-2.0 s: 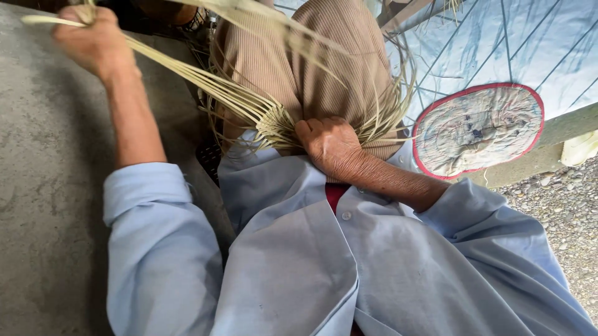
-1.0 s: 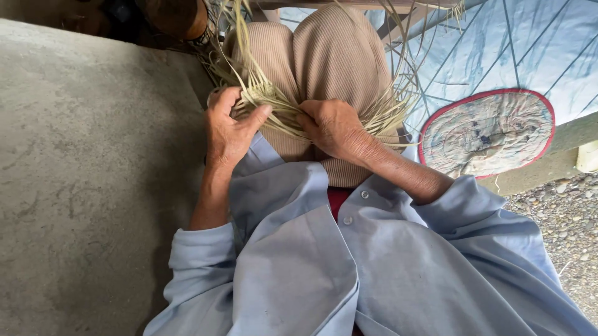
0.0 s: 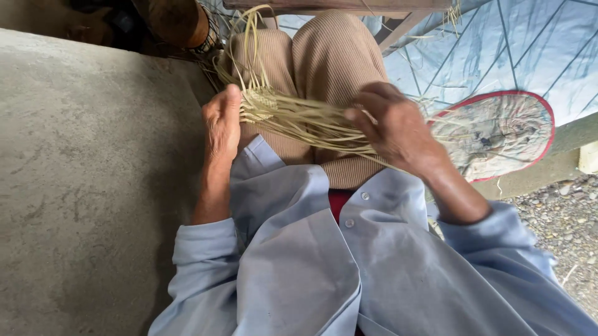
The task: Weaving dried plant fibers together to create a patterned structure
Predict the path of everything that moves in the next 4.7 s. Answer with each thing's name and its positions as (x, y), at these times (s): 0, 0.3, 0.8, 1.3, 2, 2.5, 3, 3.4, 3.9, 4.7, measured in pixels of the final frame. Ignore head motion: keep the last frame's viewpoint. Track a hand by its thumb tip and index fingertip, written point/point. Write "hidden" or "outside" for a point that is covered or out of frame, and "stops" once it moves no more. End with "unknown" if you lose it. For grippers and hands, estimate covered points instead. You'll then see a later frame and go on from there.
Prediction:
partly woven fiber piece: (260, 104) (257, 105) (261, 99) (263, 101) (272, 106) (293, 123) (293, 111) (284, 109) (278, 118) (282, 107)
left hand: (236, 89)/(247, 97) (238, 109)/(245, 95) (246, 113)/(253, 91) (255, 109)/(251, 92) (233, 115)/(252, 120) (267, 112)/(295, 110) outside (240, 109)/(237, 113) (222, 22)/outside (274, 99)/(261, 100)
right hand: (343, 114)/(351, 107) (277, 128)/(274, 88) (285, 89)/(278, 83) (282, 93)/(280, 85) (290, 146)/(311, 144) (321, 152)/(335, 149) (311, 138)/(323, 140) (304, 136)/(317, 136) (313, 140)/(313, 139) (295, 133)/(308, 135)

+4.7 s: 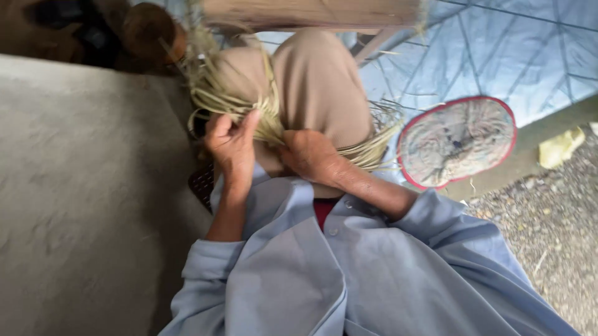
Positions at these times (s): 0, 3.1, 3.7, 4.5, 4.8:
single dried fiber strand: hidden hidden (292, 111) (288, 116) (274, 110)
left hand: (256, 114)/(243, 116) (217, 120)/(218, 119) (289, 121)/(290, 114) (240, 108)/(243, 112) (170, 93)/(175, 97)

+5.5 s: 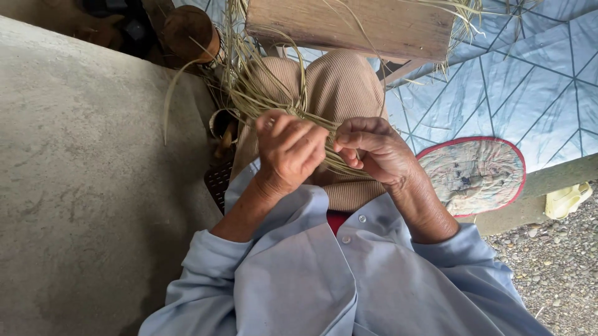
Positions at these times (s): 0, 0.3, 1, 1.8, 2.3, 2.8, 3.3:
single dried fiber strand: (332, 143) (324, 123) (325, 132) (364, 148) (323, 107) (354, 108) (376, 88)
left hand: (315, 132)/(321, 133) (247, 101)/(252, 100) (314, 130)/(315, 132) (271, 109)/(262, 102) (330, 145)/(326, 151) (329, 143)/(331, 147) (349, 163)/(341, 176)
right hand: (341, 140)/(340, 146) (400, 143)/(394, 140) (328, 137)/(330, 142) (350, 136)/(350, 134) (333, 132)/(331, 124) (333, 136)/(331, 134) (362, 101)/(358, 106)

